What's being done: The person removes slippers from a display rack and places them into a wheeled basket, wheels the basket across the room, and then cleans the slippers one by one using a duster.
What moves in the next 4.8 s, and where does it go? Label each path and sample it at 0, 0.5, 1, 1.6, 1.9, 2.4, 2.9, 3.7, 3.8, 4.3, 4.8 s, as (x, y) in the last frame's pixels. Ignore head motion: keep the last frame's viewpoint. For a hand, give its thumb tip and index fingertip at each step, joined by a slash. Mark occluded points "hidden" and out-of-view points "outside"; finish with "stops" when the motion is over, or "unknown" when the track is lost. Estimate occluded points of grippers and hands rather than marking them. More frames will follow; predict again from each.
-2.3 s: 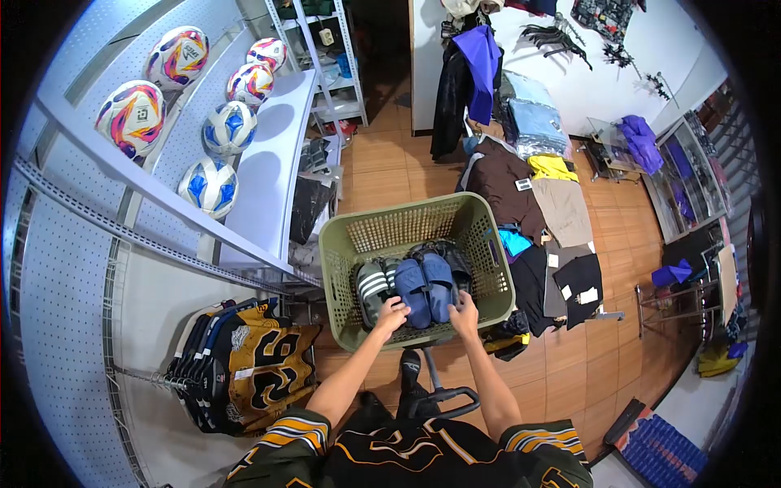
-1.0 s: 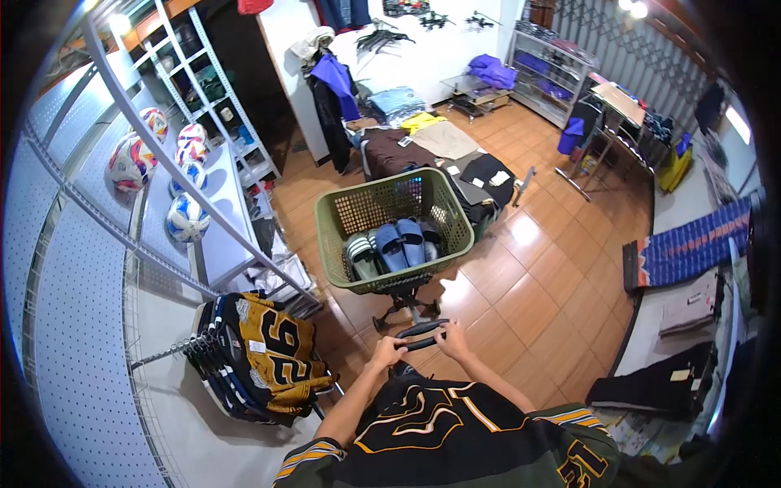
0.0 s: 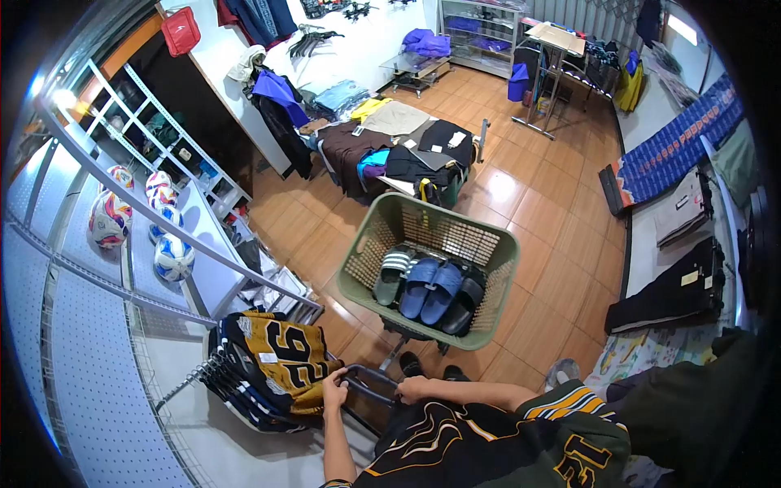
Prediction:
green wheeled basket cart: (428, 271) (461, 276) (514, 254) (582, 215) (596, 186) (595, 141) (582, 105) (540, 73) (534, 70) (494, 52) (455, 42)
pair of blue slippers: (431, 289) (457, 294) (504, 277) (567, 239) (584, 209) (587, 162) (574, 125) (538, 92) (532, 89) (492, 73) (453, 63)
pair of green slippers with white stripes: (393, 274) (428, 264) (485, 240) (551, 208) (566, 183) (566, 148) (557, 114) (524, 89) (518, 86) (483, 74) (444, 65)
left hand: (346, 383)/(347, 370) (337, 335)/(344, 324) (388, 284)/(399, 274) (486, 258)/(488, 252) (531, 245)/(531, 242) (571, 213)/(570, 212) (580, 170)/(581, 167) (571, 130)/(571, 126) (567, 125)/(567, 120) (538, 95)/(534, 95) (499, 75)/(494, 75)
right hand: (405, 400)/(396, 395) (389, 373)/(391, 366) (416, 326)/(424, 320) (508, 293)/(515, 290) (554, 277)/(566, 278) (597, 227)/(602, 230) (602, 171)/(606, 172) (583, 123)/(585, 122) (579, 118)/(581, 117) (545, 85)/(543, 84) (503, 67)/(503, 67)

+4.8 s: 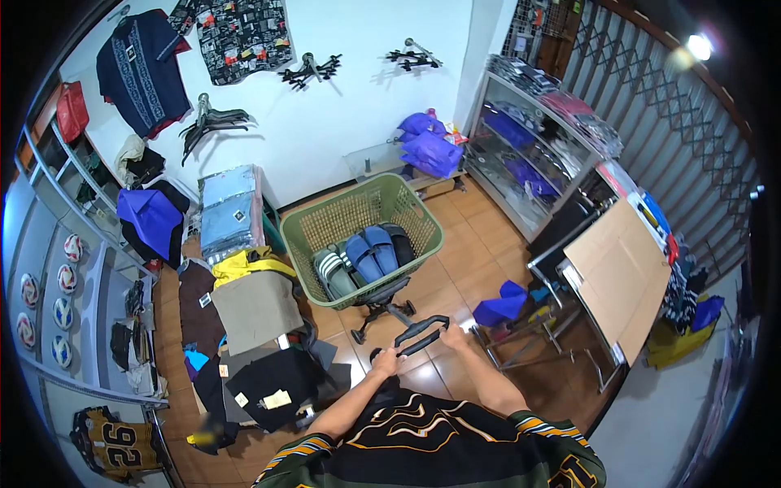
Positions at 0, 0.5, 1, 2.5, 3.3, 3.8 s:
green wheeled basket cart: (361, 242) (334, 206) (318, 176) (315, 158) (311, 156) (307, 155)
pair of blue slippers: (372, 254) (340, 210) (324, 175) (314, 153) stops
pair of green slippers with white stripes: (333, 271) (307, 222) (295, 186) (288, 160) stops
left hand: (405, 356)/(402, 345) (357, 293)/(357, 284) (323, 241)/(321, 233) (312, 198)/(309, 192) (318, 190)/(316, 181) (413, 211)/(414, 204)
right hand: (441, 328)/(450, 319) (391, 270)/(403, 263) (353, 218)/(367, 219) (337, 183)/(349, 182) (383, 211)/(395, 224) (453, 310)/(449, 312)

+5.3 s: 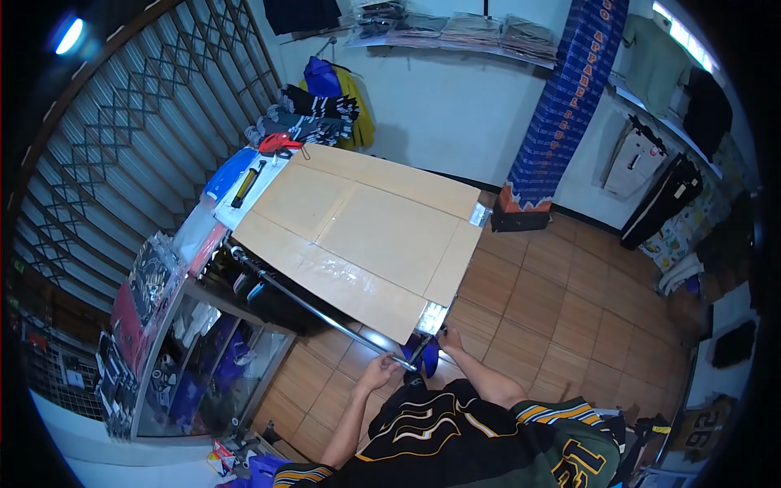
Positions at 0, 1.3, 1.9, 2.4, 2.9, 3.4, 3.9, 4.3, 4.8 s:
red feather duster with black handle: (423, 345) (389, 438) outside (359, 475) outside outside outside outside outside
left hand: (399, 363)/(394, 355) outside outside outside outside outside outside outside unknown
right hand: (438, 329)/(440, 323) (419, 441)/(417, 445) (374, 474)/(380, 472) (365, 456)/(371, 455) (354, 478)/(361, 476) outside/(380, 487) outside (371, 486)/(370, 479) outside

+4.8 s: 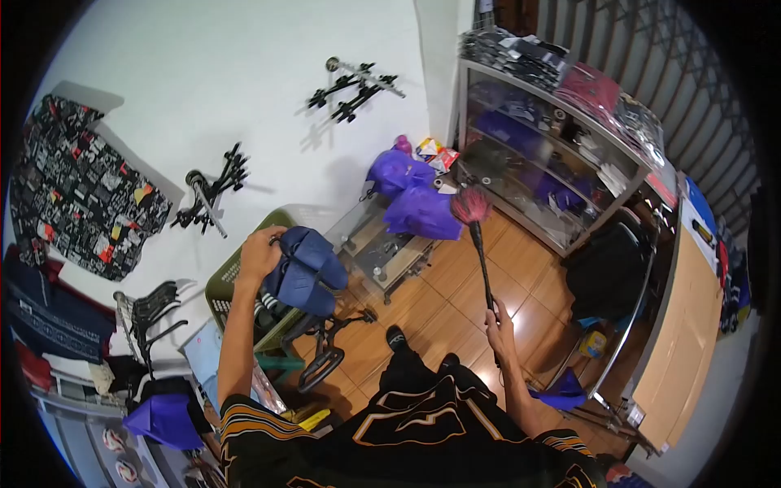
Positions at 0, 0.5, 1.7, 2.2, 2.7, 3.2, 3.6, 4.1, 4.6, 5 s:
pair of blue slippers: (305, 271) (391, 231) (413, 231) (402, 246) (403, 239) (415, 255) (413, 247) (408, 249) (399, 249) (408, 244)
red feather duster with black handle: (475, 227) (452, 256) (421, 301) (470, 255) (449, 255) (447, 232) (455, 269) (459, 259) (445, 244) (448, 270)
left hand: (275, 242)/(283, 230) (376, 201)/(387, 188) (392, 206)/(399, 194) (393, 216)/(408, 205) (401, 208)/(400, 200) (408, 214)/(404, 212) (414, 213)/(411, 210) (393, 209)/(388, 205) (389, 219)/(391, 207) (384, 218)/(386, 209)
right hand: (489, 313)/(492, 300) (491, 342)/(491, 322) (507, 351)/(495, 336) (519, 332)/(513, 316) (508, 332)/(500, 313) (494, 317)/(487, 302) (498, 326)/(492, 314) (507, 333)/(500, 321) (487, 334)/(485, 317) (482, 337)/(479, 324)

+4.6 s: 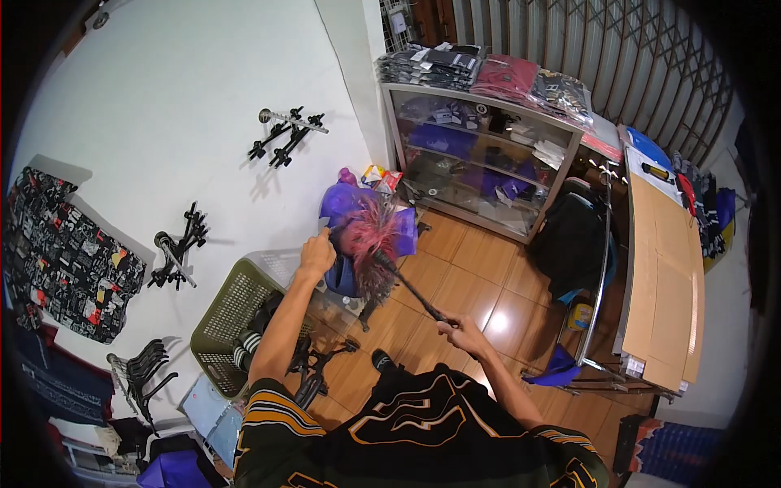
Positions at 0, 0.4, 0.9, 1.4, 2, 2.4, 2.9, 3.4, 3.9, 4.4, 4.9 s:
pair of blue slippers: (343, 267) (351, 261) (352, 256) (360, 253) (360, 263) (350, 262) (350, 260) (338, 287) (323, 275) (311, 268) (309, 267)
red feather duster with black handle: (379, 253) (392, 276) (409, 260) (421, 266) (379, 245) (379, 256) (384, 258) (449, 325) (468, 323) (392, 267) (389, 279)
left hand: (327, 242)/(328, 232) (323, 243)/(324, 235) (329, 239)/(328, 230) (334, 237)/(332, 228) (332, 237)/(333, 226) (324, 240)/(322, 232) (327, 246)/(328, 234) (321, 274)/(326, 264) (308, 265)/(313, 258) (298, 260)/(303, 256) (293, 261)/(293, 258)
right hand: (440, 326)/(437, 311) (440, 331)/(436, 321) (445, 315)/(443, 303) (452, 318)/(450, 305) (446, 323)/(441, 308) (450, 332)/(444, 319) (443, 324)/(437, 310) (472, 353)/(471, 352) (481, 346)/(479, 348) (417, 288)/(422, 287) (411, 290)/(417, 291)

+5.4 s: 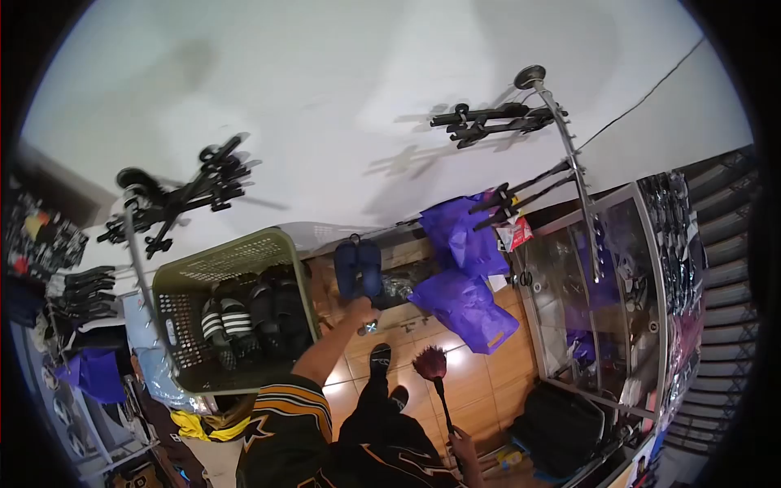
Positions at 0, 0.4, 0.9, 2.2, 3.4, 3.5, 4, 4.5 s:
pair of green slippers with white stripes: (228, 326) (228, 326) (228, 326) (224, 330) (421, 470) (435, 459) (458, 444) (437, 425)
red feather duster with black handle: (436, 378) (430, 407) (432, 413) (377, 399) (504, 477) (522, 487) outside (466, 485)
left hand: (375, 309)/(365, 307) (394, 391)/(390, 378) (264, 365)/(260, 356) (204, 317)/(202, 307) (408, 474)/(436, 448) (427, 462)/(454, 434) (462, 445)/(474, 415) (423, 423)/(432, 390)
right hand: (449, 434)/(451, 426) (448, 446)/(448, 438) (446, 442)/(445, 440) (396, 447)/(400, 442) outside outside outside outside

